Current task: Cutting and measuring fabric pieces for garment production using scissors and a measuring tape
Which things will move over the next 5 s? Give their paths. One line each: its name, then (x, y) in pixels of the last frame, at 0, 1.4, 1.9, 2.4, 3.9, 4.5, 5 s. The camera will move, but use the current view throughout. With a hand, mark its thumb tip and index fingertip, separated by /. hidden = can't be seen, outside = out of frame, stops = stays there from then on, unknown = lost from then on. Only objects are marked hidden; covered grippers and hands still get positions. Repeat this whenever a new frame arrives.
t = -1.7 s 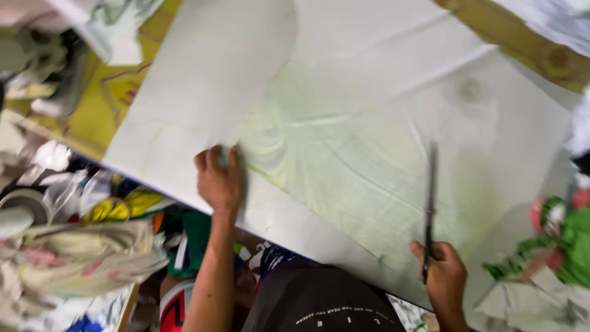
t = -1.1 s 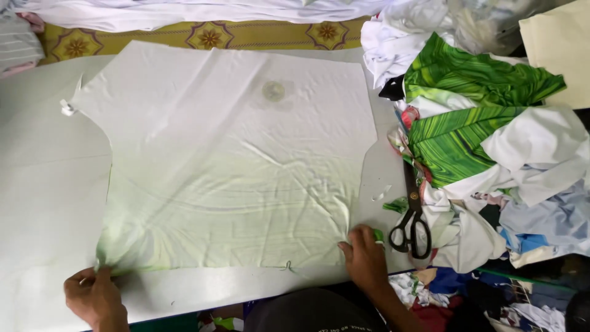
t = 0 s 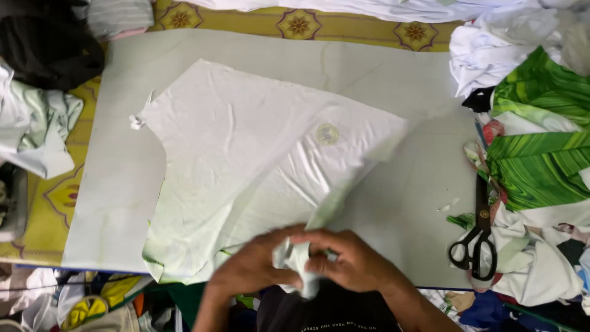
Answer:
white and pale green fabric panel: (254, 171) (272, 245) (209, 178) (227, 47) (309, 129) (325, 136) (341, 128)
right hand: (316, 251)/(307, 233) (339, 236)/(319, 227) (375, 185)/(376, 177) (514, 166)/(500, 150) (388, 227)/(415, 209) (355, 234)/(363, 240) (355, 237)/(359, 242)

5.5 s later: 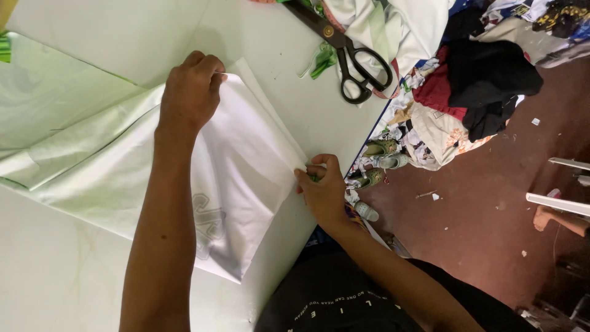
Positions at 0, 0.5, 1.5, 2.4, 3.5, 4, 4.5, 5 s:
white and pale green fabric panel: (138, 157) (138, 151) (135, 150) (145, 146) (168, 252) outside (11, 301) (107, 283)
left hand: (216, 75)/(216, 78) (215, 73)/(217, 76) (218, 72)/(221, 69) (223, 66)/(233, 54) outside unknown
right hand: (296, 171)/(312, 165) (299, 165)/(315, 161) (297, 168)/(310, 163) (304, 165)/(304, 161) (344, 160)/(335, 148) unknown

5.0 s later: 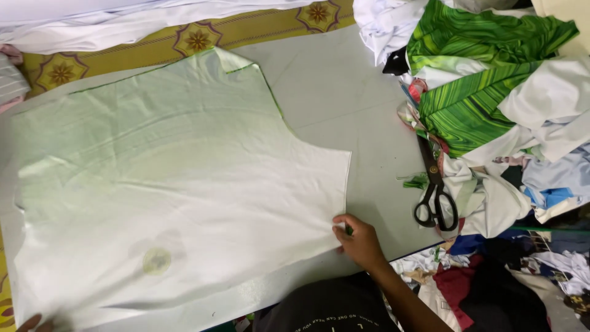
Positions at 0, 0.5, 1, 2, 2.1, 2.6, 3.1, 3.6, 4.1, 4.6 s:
white and pale green fabric panel: (171, 189) (169, 192) (182, 163) (178, 166) (177, 167) (179, 169) (180, 163) (208, 145) (171, 178) (171, 178)
pink measuring tape: (410, 111) (410, 111) (410, 111) (410, 111) (410, 111) (410, 111) (410, 111) (410, 111) (472, 135) (448, 154)
long green fabric strip: (416, 182) (416, 182) (416, 182) (416, 182) (416, 182) (416, 182) (416, 182) (416, 182) (416, 182) (443, 122)
left hand: (70, 288)/(56, 283) (213, 170)/(205, 159) (248, 54)/(244, 45) (238, 56)/(234, 49) (237, 57)/(233, 49) (232, 54)/(228, 53) (233, 55)/(227, 48) (298, 216)/(294, 210) (283, 235)/(281, 233) (373, 232)/(373, 215)
right hand: (337, 226)/(337, 218) (344, 164)/(353, 162) (348, 164)/(353, 167) (350, 161)/(357, 159) (350, 161)/(357, 160) (349, 160)/(352, 164) (350, 160)/(359, 156) (361, 159)/(366, 155) (487, 117)/(477, 110) (495, 130)/(501, 96)

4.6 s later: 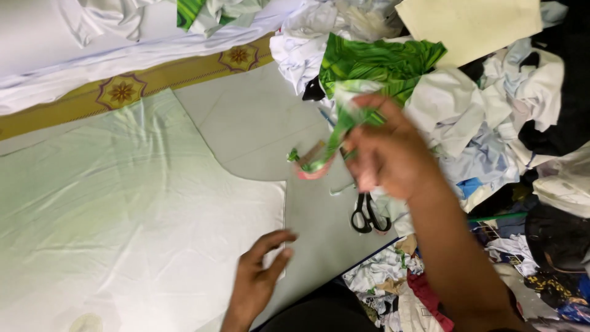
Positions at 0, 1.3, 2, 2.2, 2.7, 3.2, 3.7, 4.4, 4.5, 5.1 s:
pink measuring tape: (323, 166) (306, 250) (284, 272) (286, 255) (250, 233) (223, 192) (222, 187) (237, 184) (240, 181) (245, 181)
long green fabric strip: (334, 138) (173, 249) (352, 224) (397, 246) (365, 231) stops
left hand: (286, 252)/(285, 235) (173, 236)/(178, 230) (237, 258)/(244, 233) (239, 254)/(245, 234) (173, 208)/(173, 200) (150, 132)/(150, 118) (190, 150)/(185, 138) (211, 162)/(192, 138) stops
right hand: (351, 140)/(352, 110) (371, 245)/(371, 244) (385, 234)/(381, 235) (440, 242)/(462, 236) (306, 268)/(308, 255) (266, 238)/(266, 243) (258, 235)/(259, 240) (287, 203)/(285, 198) (290, 196)/(288, 192) (292, 190)/(290, 185)

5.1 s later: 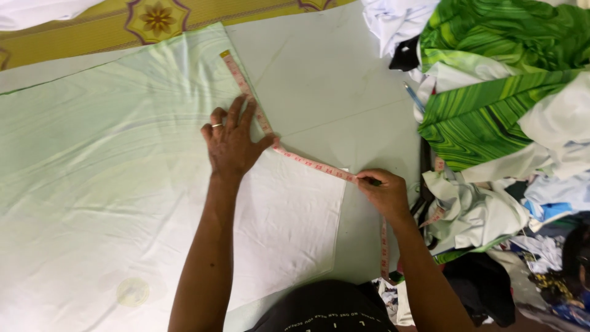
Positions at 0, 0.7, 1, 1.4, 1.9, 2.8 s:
white and pale green fabric panel: (134, 184) (164, 206) (179, 229) (222, 227) (201, 240) (140, 223)
pink measuring tape: (309, 163) (278, 200) (295, 206) (338, 217) (170, 224) (74, 181)
left hand: (273, 138)/(253, 103) (220, 213)/(207, 196) (249, 243)/(240, 232) (281, 261)/(281, 256) (104, 309)/(85, 293) (43, 282)/(43, 276)
right hand: (359, 181)/(358, 175) (332, 187)/(340, 170) (357, 182)/(365, 178) (407, 172)/(414, 167) (231, 199)/(235, 196) (107, 98)/(105, 98)

